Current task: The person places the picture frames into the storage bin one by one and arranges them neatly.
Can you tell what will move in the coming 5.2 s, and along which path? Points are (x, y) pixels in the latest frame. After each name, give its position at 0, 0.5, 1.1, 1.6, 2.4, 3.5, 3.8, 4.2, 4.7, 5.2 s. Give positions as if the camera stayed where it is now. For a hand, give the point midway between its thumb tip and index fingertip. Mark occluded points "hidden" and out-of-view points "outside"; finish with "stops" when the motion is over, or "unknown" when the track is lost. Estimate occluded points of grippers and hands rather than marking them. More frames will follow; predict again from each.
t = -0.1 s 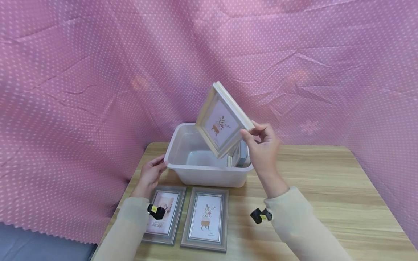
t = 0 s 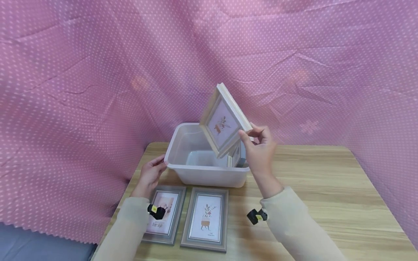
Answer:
cream picture frame with plant print: (223, 123) (227, 136) (229, 142) (229, 144) (234, 146) stops
right hand: (241, 130) (235, 141) (231, 149) (229, 153) (231, 157) (232, 157) (233, 156) (242, 149) (256, 145) (255, 150)

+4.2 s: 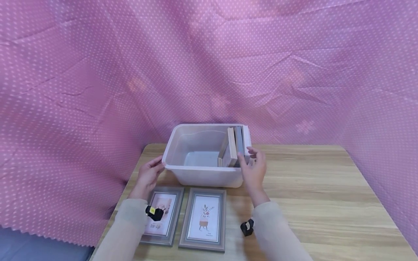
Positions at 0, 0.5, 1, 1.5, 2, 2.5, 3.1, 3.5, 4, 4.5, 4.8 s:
left hand: (161, 160) (161, 160) (161, 160) (162, 160) (162, 160) (161, 160) (161, 158) (158, 167) (162, 181) (167, 185) (169, 186)
right hand: (240, 150) (253, 146) (252, 151) (249, 155) stops

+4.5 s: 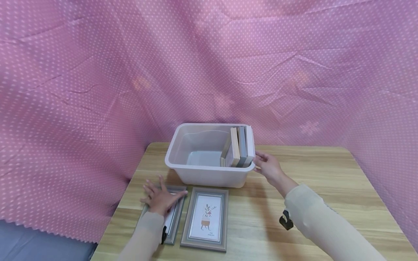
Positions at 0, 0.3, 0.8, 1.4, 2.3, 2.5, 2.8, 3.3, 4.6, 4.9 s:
gray picture frame with pink flower print: (162, 213) (162, 213) (161, 213) (160, 214) (157, 202) (157, 198) (154, 186) (142, 155) (178, 119) (189, 124)
left hand: (170, 183) (171, 184) (172, 185) (171, 185) (166, 177) (165, 175) (160, 172) (147, 149) (185, 116) (196, 122)

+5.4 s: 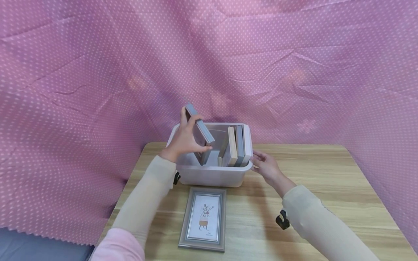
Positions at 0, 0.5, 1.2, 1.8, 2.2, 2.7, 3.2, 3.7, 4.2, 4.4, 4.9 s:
gray picture frame with pink flower print: (199, 135) (207, 142) (214, 147) (220, 147) (222, 146) stops
left hand: (204, 133) (210, 142) (216, 149) (223, 150) (225, 146) (226, 146) (227, 147) (218, 141) (196, 136) (186, 137) (171, 148)

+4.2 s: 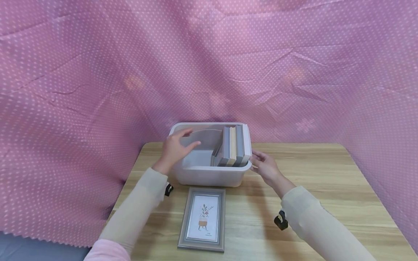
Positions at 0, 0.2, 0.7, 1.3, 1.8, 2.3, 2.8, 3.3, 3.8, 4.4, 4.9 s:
left hand: (194, 137) (184, 137) (169, 149) (167, 175) (174, 189) (184, 193) (197, 191) (204, 191) (207, 188) stops

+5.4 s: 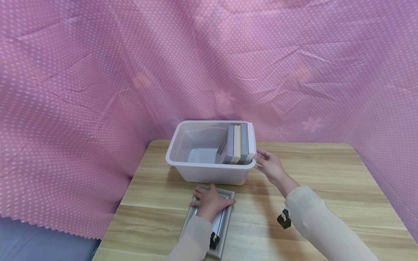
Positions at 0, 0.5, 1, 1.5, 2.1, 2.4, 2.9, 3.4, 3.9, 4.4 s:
gray picture frame with plant print: (208, 220) (210, 219) (210, 210) (206, 199) (190, 184) (176, 172) (160, 147) (169, 130) (187, 125) (202, 131)
left hand: (220, 190) (224, 189) (221, 183) (213, 179) (193, 169) (180, 159) (168, 138) (177, 128) (195, 128) (206, 133)

